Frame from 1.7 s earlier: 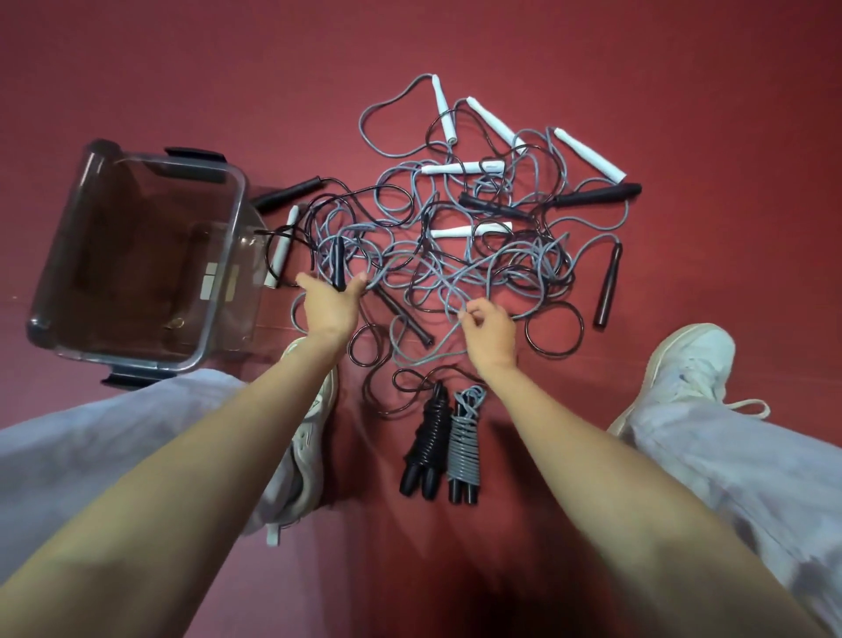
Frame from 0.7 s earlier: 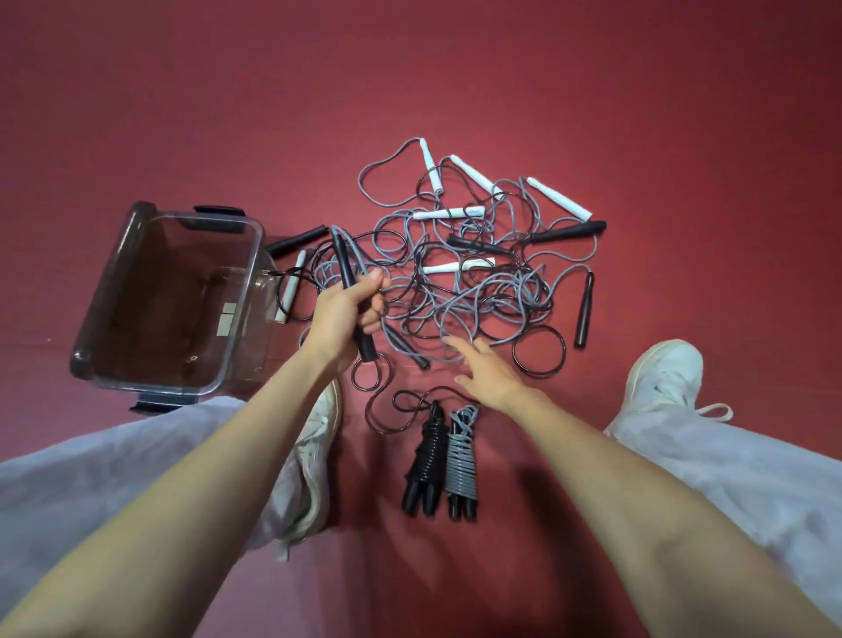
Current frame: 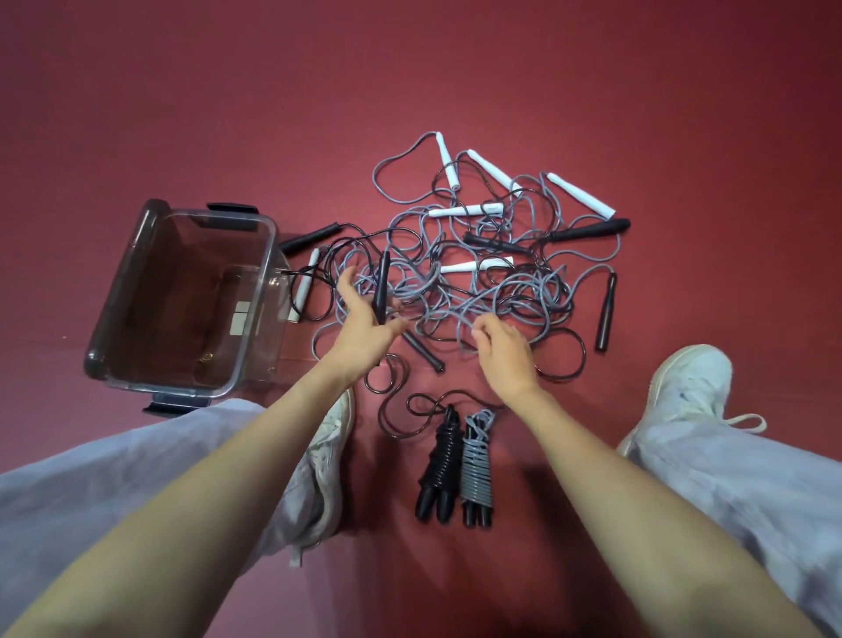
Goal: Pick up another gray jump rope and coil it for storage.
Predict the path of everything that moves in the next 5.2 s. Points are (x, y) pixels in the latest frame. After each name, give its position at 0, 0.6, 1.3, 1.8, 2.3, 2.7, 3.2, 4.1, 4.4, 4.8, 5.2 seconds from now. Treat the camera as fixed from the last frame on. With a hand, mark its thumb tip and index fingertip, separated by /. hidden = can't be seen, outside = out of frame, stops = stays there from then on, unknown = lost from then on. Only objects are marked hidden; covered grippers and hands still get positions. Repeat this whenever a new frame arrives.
gray jump rope with black handles: (428, 300) (474, 274) (512, 265) (504, 300) (493, 291) (515, 277) (521, 285) (506, 278) (506, 308) (533, 310) (564, 269)
left hand: (405, 320)/(367, 269) (454, 308)/(455, 243) (530, 285)/(541, 261) (507, 315)/(491, 268) (446, 314)/(437, 276) (482, 231)/(501, 254) (533, 269)/(538, 287) (462, 230)/(475, 262) (471, 302)/(472, 260) (522, 305)/(519, 289) (522, 260)/(526, 230)
right hand: (479, 332)/(477, 333) (548, 256)/(530, 251) (549, 255)/(541, 257) (571, 303)/(566, 305) (604, 289)/(596, 292) (578, 287)/(603, 305) (563, 267)/(568, 280) (594, 299)/(600, 304) (619, 328)/(618, 311) (606, 330)/(613, 314) (622, 251)/(628, 255)

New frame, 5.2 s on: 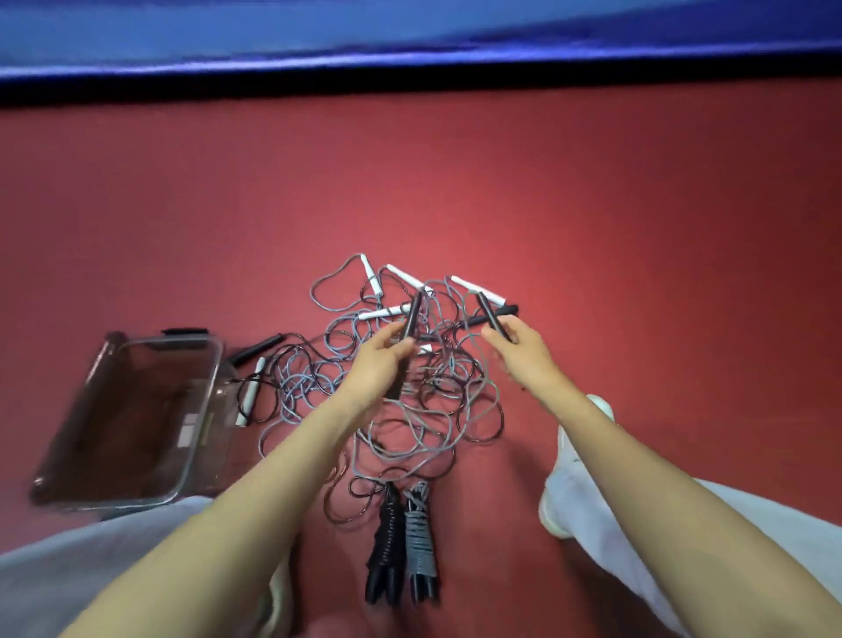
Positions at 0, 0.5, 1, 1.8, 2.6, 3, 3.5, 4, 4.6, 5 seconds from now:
gray jump rope with black handles: (445, 349) (377, 74) (439, 198) (403, 235) (395, 208) (406, 190) (468, 69) (494, 65) (426, 142) (436, 166)
left hand: (412, 345)/(414, 324) (319, 124)/(293, 29) (413, 184)/(386, 186) (344, 126)/(332, 159) (323, 91)/(331, 148) (337, 97)/(355, 133) (387, 111)/(410, 129) (467, 195)/(459, 194) (352, 65)/(354, 37) (332, 30)/(302, 18)
right hand: (484, 331)/(486, 333) outside (413, 155)/(400, 168) (399, 238)/(383, 198) (378, 222)/(387, 228) (396, 205)/(396, 198) (479, 51)/(468, 49) (444, 39)/(451, 31) (385, 193)/(390, 150) (392, 223)/(389, 193)

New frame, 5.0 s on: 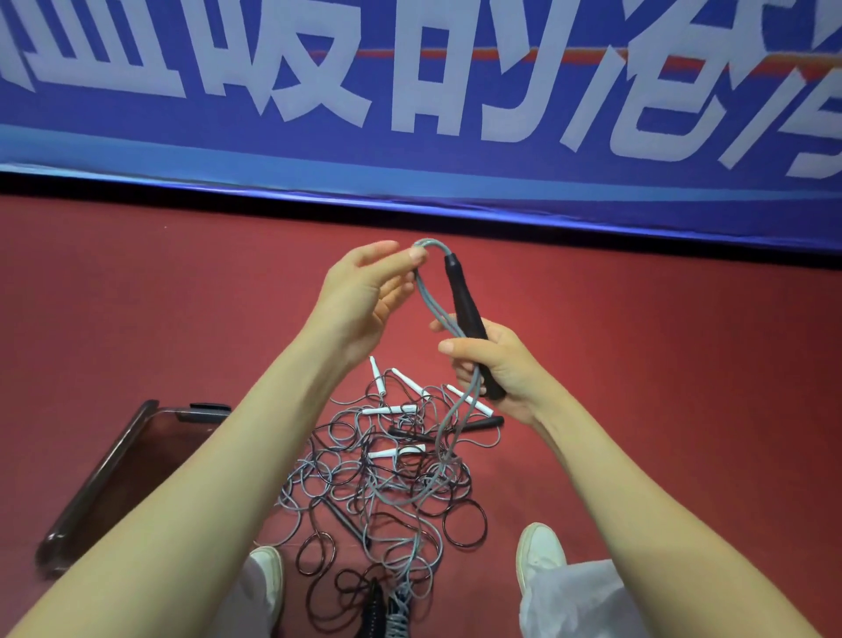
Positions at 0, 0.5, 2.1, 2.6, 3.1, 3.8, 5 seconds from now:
gray jump rope with black handles: (464, 322) (460, 330) (438, 311) (506, 264) (409, 407) (458, 411) (465, 297)
left hand: (420, 253)/(400, 240) (451, 299)/(446, 293) (424, 268)/(430, 272) (454, 348)/(450, 387) (400, 383)/(396, 387) (450, 397)/(441, 395) (447, 341)/(431, 351)
right hand: (433, 350)/(432, 332) (427, 354)/(431, 347) (425, 344)/(439, 280) (486, 289)/(486, 270) (427, 449)/(433, 419) (486, 421)/(474, 386) (454, 308)/(446, 315)

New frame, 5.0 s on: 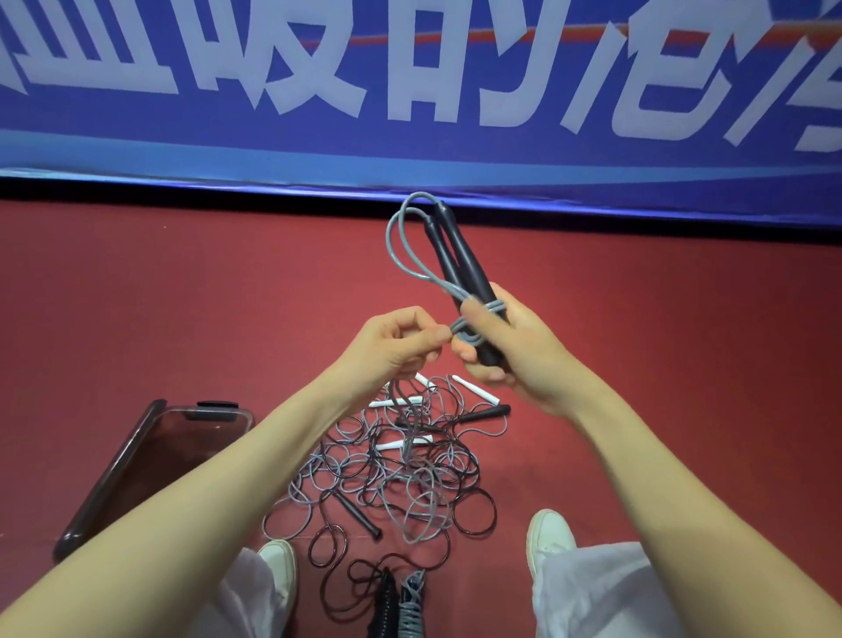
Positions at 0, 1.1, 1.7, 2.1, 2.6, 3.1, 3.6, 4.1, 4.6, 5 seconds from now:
gray jump rope with black handles: (467, 287) (480, 304) (459, 301) (463, 302) (432, 410) (474, 315) (487, 293) (460, 305) (495, 301) (436, 413)
left hand: (450, 332)/(434, 343) (470, 359)/(465, 369) (448, 328)/(444, 326) (459, 337)/(456, 349) (416, 374)/(419, 367) (457, 327)/(472, 355) (445, 293)/(460, 330) (456, 326)/(469, 310) (437, 335)/(450, 356) (423, 371)/(424, 363)
right hand: (456, 298)/(449, 305) (475, 327)/(489, 286) (445, 339)/(467, 302) (473, 287)/(461, 263) (433, 402)/(421, 346) (463, 333)/(494, 265) (472, 309)/(508, 252) (465, 302)/(466, 282) (507, 266)/(481, 298) (423, 410)/(442, 411)

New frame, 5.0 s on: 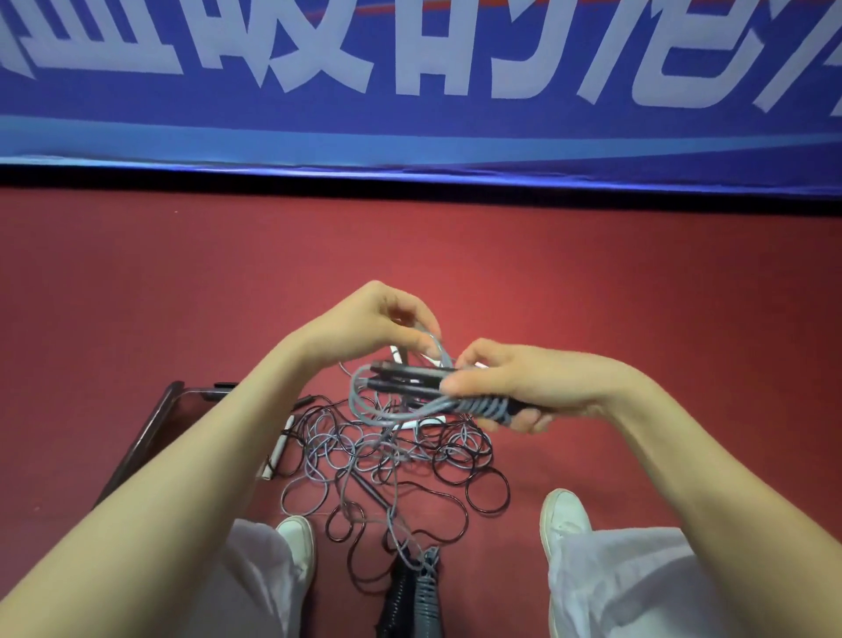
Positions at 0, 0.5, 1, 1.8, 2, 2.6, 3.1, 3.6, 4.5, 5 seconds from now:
gray jump rope with black handles: (450, 392) (523, 263) (500, 272) (485, 287) (498, 278) (468, 376) (497, 292) (481, 311) (477, 378) (482, 305)
left hand: (436, 350)/(437, 342) (481, 334)/(486, 337) (461, 295)/(488, 328) (492, 331)/(479, 354) (462, 318)/(457, 348) (476, 358)/(452, 364) (469, 310)/(480, 327) (474, 316)/(470, 330) (470, 368)/(461, 377) (463, 328)/(471, 322)
right hand: (437, 389)/(456, 391) (508, 275)/(542, 251) (485, 284)/(517, 253) (462, 284)/(487, 273) (506, 252)/(498, 274) (443, 392)/(467, 385) (472, 310)/(485, 286) (479, 283)/(469, 323) (447, 390)/(489, 386) (466, 301)/(490, 300)

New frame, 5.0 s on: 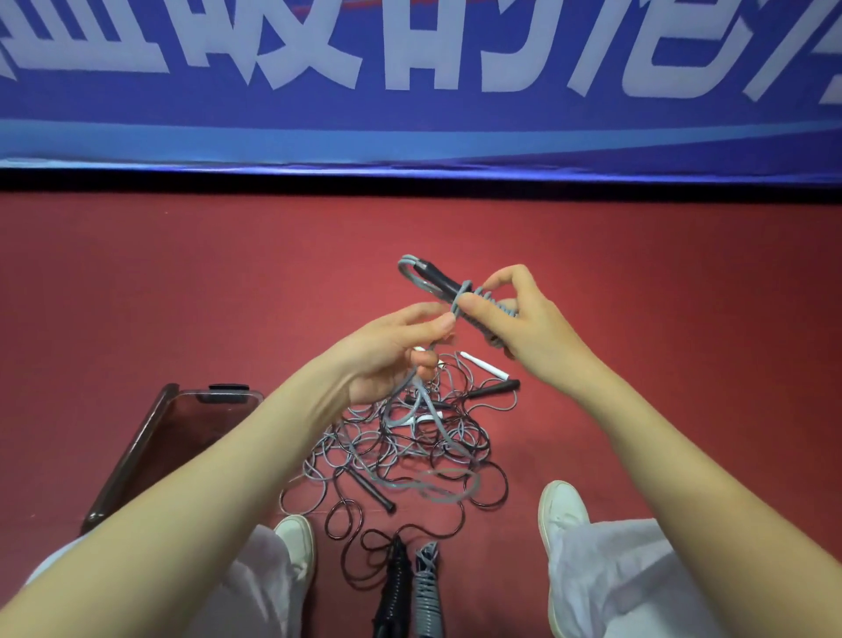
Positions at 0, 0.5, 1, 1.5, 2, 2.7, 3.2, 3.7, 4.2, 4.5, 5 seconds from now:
gray jump rope with black handles: (474, 300) (472, 313) (490, 305) (464, 383) (485, 294) (475, 297) (469, 310) (536, 292) (517, 300) (507, 300) (517, 288)
left hand: (455, 323)/(463, 317) (462, 332)/(467, 307) (437, 324)/(449, 342) (413, 349)/(421, 351) (466, 332)/(457, 342) (459, 304)/(470, 287) (444, 303)/(452, 295) (453, 337)/(465, 326) (414, 301)/(429, 313) (461, 334)/(461, 339) (434, 357)/(422, 375)
right hand: (457, 296)/(482, 295) (467, 298)/(478, 319) (485, 267)/(474, 316) (436, 360)/(436, 415) (462, 301)/(502, 286) (458, 282)/(482, 295) (456, 278)/(451, 316) (537, 240)/(520, 289) (511, 252)/(501, 305) (498, 251)/(492, 303) (515, 236)/(503, 288)

